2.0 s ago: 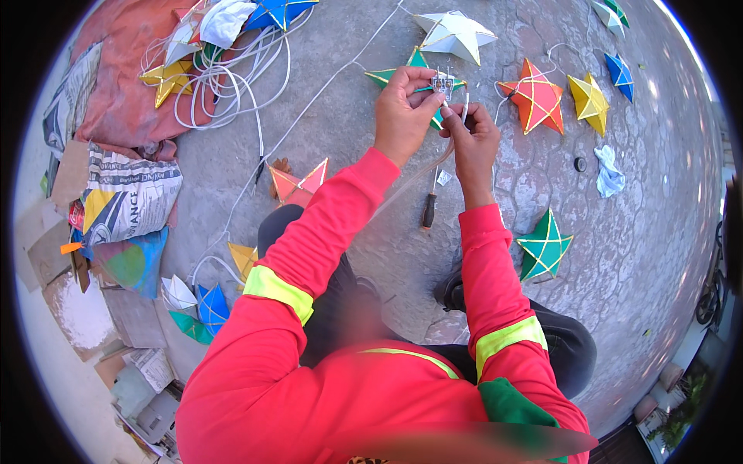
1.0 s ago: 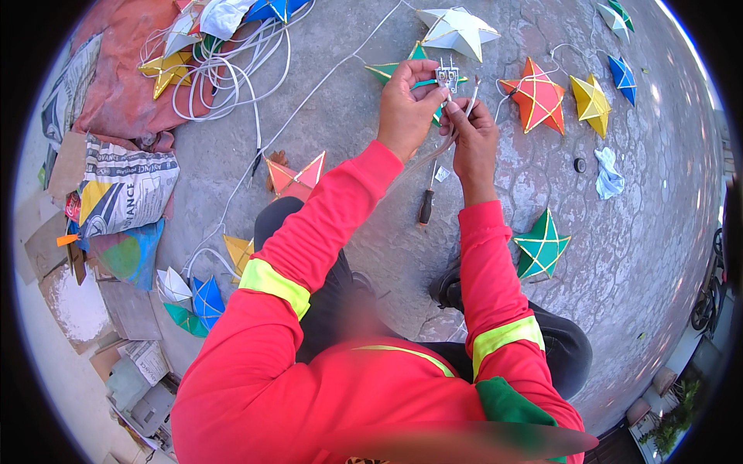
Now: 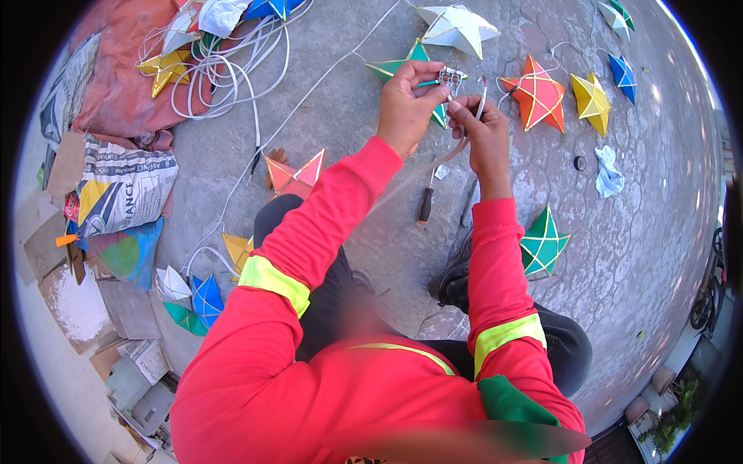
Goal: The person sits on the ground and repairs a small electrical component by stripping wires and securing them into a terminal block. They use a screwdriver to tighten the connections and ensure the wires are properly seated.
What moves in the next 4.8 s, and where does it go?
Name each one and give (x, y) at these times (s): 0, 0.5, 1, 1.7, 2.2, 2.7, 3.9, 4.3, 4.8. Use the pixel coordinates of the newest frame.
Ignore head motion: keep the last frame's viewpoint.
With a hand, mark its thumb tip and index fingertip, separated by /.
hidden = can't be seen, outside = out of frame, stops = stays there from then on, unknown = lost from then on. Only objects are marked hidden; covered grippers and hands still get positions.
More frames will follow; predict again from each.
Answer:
small white two-prong plug with screw terminals: (450, 78) (449, 77) (440, 76) (382, 73) (385, 69) (396, 78) (331, 50) stops
white two-wire electrical cord: (439, 161) (433, 154) (435, 141) (413, 144) (407, 134) (421, 150) (432, 142) stops
screwdriver with black and orange handle: (427, 197) (427, 197) (427, 197) (427, 197) (440, 166) (419, 101) (351, 111) (348, 103) (349, 104)
left hand: (449, 90)/(441, 67) (445, 89)/(439, 65) (435, 85)/(433, 66) (378, 83)/(373, 64) (384, 80)/(377, 58) (402, 91)/(392, 70) (336, 66)/(324, 36) stops
right hand: (453, 105)/(453, 104) (449, 103)/(448, 102) (451, 99)/(456, 90) (439, 191)/(449, 193) (442, 170)/(442, 164) (423, 114)/(436, 104) (435, 105)/(425, 84) (431, 98)/(414, 94) (432, 90)/(415, 93)

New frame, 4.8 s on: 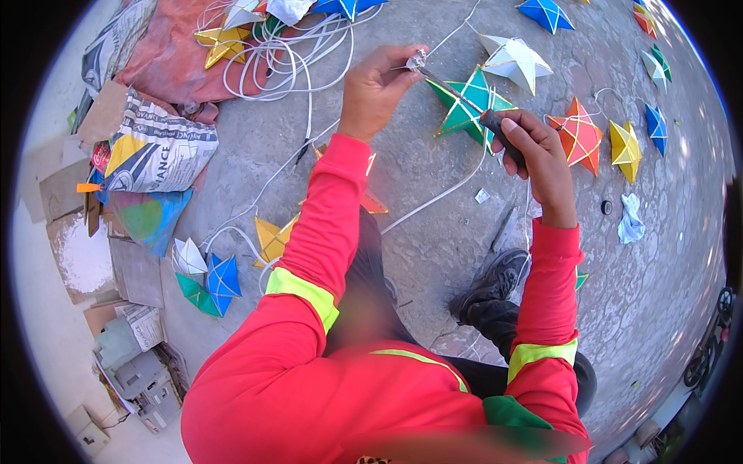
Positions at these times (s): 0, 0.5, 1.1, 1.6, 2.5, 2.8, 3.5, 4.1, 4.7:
small white two-prong plug with screw terminals: (417, 60) (423, 63) (453, 87) (453, 87) (476, 113) (477, 117) (479, 121) (482, 124) (477, 118)
screwdriver with black and orange handle: (491, 121) (508, 111) (568, 155) (602, 158) (679, 193) (686, 187) (625, 130) (663, 158) (655, 143)
left hand: (418, 74)/(417, 51) (427, 79)/(422, 54) (453, 104)/(450, 78) (453, 103)/(449, 75) (472, 122)/(472, 96) (472, 123)/(473, 99) (474, 127)/(478, 102) (476, 128)/(482, 105) (471, 121)/(477, 103)
right hand: (507, 120)/(488, 119) (521, 112)/(501, 108) (549, 170)/(546, 139) (570, 159)/(573, 131) (581, 128)/(595, 83) (577, 112)/(598, 71) (567, 107)/(585, 67) (568, 112)/(586, 71) (621, 113)/(630, 78)

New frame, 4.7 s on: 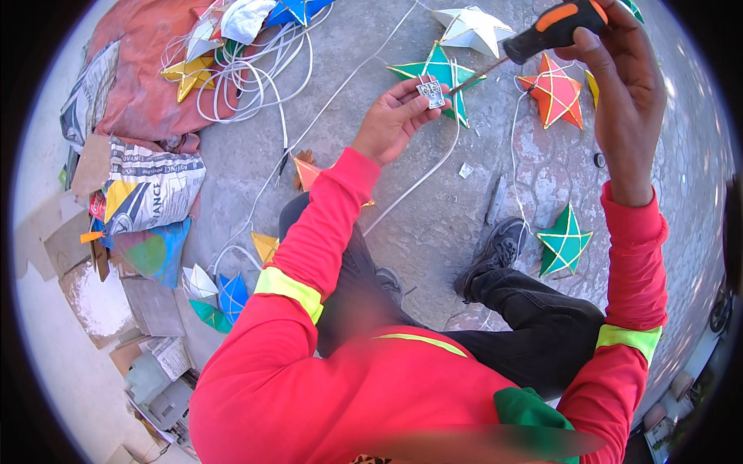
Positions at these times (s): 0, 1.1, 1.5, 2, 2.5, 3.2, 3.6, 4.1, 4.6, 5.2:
small white two-prong plug with screw terminals: (431, 94) (395, 95) (374, 69) (378, 66) (379, 65) (382, 66) (398, 71) (398, 73) (400, 76) (404, 81)
white two-wire electrical cord: (456, 139) (453, 135) (422, 146) (421, 161) (421, 163) (422, 165) (418, 148) stops
screwdriver with black and orange handle: (532, 41) (435, 217) stops
left hand: (424, 99)/(428, 79) (390, 102)/(387, 84) (373, 79)/(365, 64) (377, 77)/(370, 61) (382, 74)/(372, 60) (385, 73)/(376, 59) (394, 80)/(390, 64) (395, 83)/(392, 65) (399, 86)/(399, 69) (405, 90)/(404, 72)
right hand: (564, 48)/(566, 7) (454, 98)/(462, 101) (420, 109)/(418, 98) (408, 111)/(410, 112) (406, 110)/(408, 113) (407, 114)/(408, 113) (404, 89)/(419, 72) (422, 83)/(420, 70) (411, 88)/(415, 65) (416, 86)/(414, 77)

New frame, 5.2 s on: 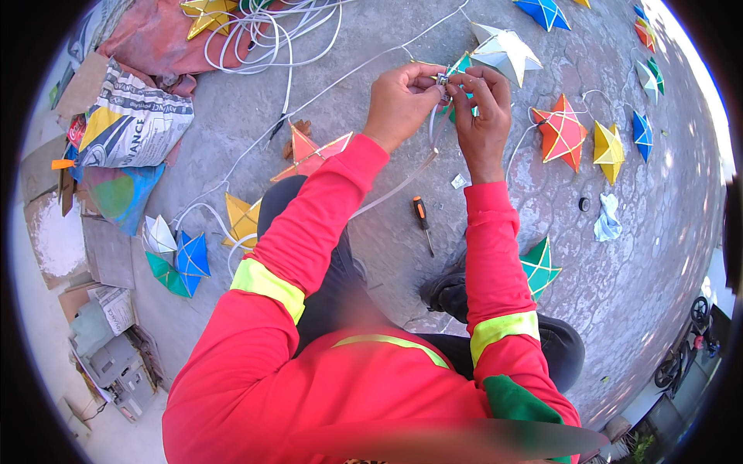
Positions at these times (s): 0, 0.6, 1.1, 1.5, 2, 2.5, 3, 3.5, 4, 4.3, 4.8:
small white two-prong plug with screw terminals: (442, 80) (439, 86) (443, 91) (446, 98) (447, 101) (448, 98) (448, 93) (451, 89) stops
left hand: (440, 89)/(444, 72) (434, 93)/(441, 78) (442, 95)/(446, 87) (443, 103)/(446, 93) (446, 105)/(449, 98) (445, 103)/(447, 94) (449, 100)/(450, 91) (452, 96)/(454, 84) (450, 92)/(450, 82) (449, 91)/(452, 77) (449, 90)/(452, 76)

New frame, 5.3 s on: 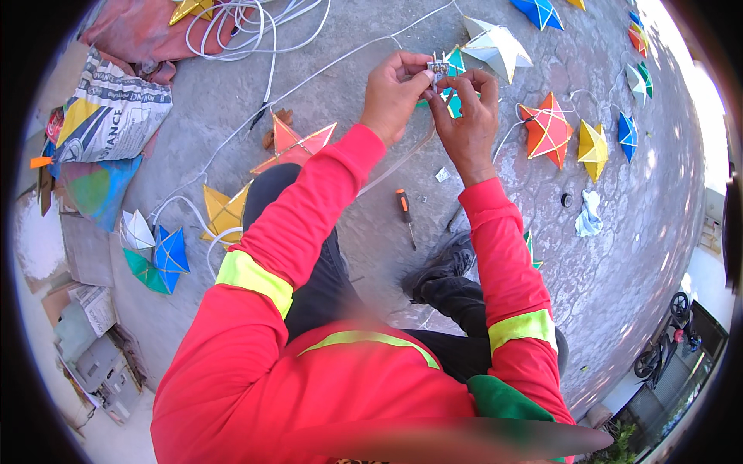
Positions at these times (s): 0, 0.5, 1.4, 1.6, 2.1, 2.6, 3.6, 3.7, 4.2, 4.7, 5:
small white two-prong plug with screw terminals: (438, 67) (431, 67) (411, 48) (410, 43) (407, 39) (407, 39) (406, 41) (406, 42) (406, 46) (440, 73) (441, 79)
white two-wire electrical cord: (431, 136) (433, 136) (422, 127) (419, 121) (414, 116) (413, 114) (415, 114) (414, 114) (419, 121) (437, 140) (437, 146)
screwdriver with black and orange handle: (406, 213) (406, 213) (521, 117) (496, 105) (456, 103) (455, 102) (461, 91) (463, 89) (461, 164) (352, 250) (352, 250)
left hand: (430, 75)/(429, 63) (423, 71)/(421, 61) (408, 52)/(402, 40) (403, 48)/(400, 37) (400, 46)/(397, 35) (399, 47)/(398, 35) (404, 52)/(399, 40) (405, 48)/(399, 38) (401, 50)/(398, 40) (431, 75)/(433, 64) (434, 82)/(437, 70)
right hand: (435, 96)/(447, 85) (454, 109)/(464, 106) (532, 137)/(542, 137) (502, 123)/(502, 114) (469, 118)/(469, 107) (467, 116)/(469, 105) (478, 115)/(486, 97) (477, 113)/(485, 91) (463, 177)/(463, 166) (460, 101)/(466, 87) (443, 85)/(448, 69)

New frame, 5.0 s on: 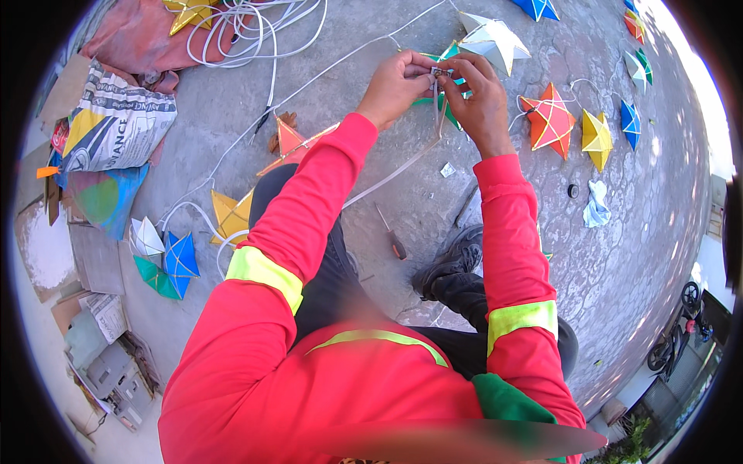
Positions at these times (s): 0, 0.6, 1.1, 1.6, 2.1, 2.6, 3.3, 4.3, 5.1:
small white two-prong plug with screw terminals: (439, 73) (442, 78) (442, 81) (441, 80) (440, 80) (444, 82) (442, 81) (444, 87) (437, 93)
left hand: (432, 76)/(434, 64) (436, 78)/(438, 68) (439, 80)/(441, 72) (443, 86)/(439, 74) (441, 84)/(439, 72) (446, 88)/(445, 77) (446, 86)/(443, 77) (443, 87)/(442, 78) (436, 93)/(433, 87)
right hand: (441, 78)/(444, 63) (454, 81)/(454, 70) (453, 80)/(457, 76) (450, 81)/(453, 78) (453, 85)/(449, 78) (453, 79)/(457, 76) (452, 84)/(452, 76) (454, 88)/(452, 84) (445, 94)/(446, 87)

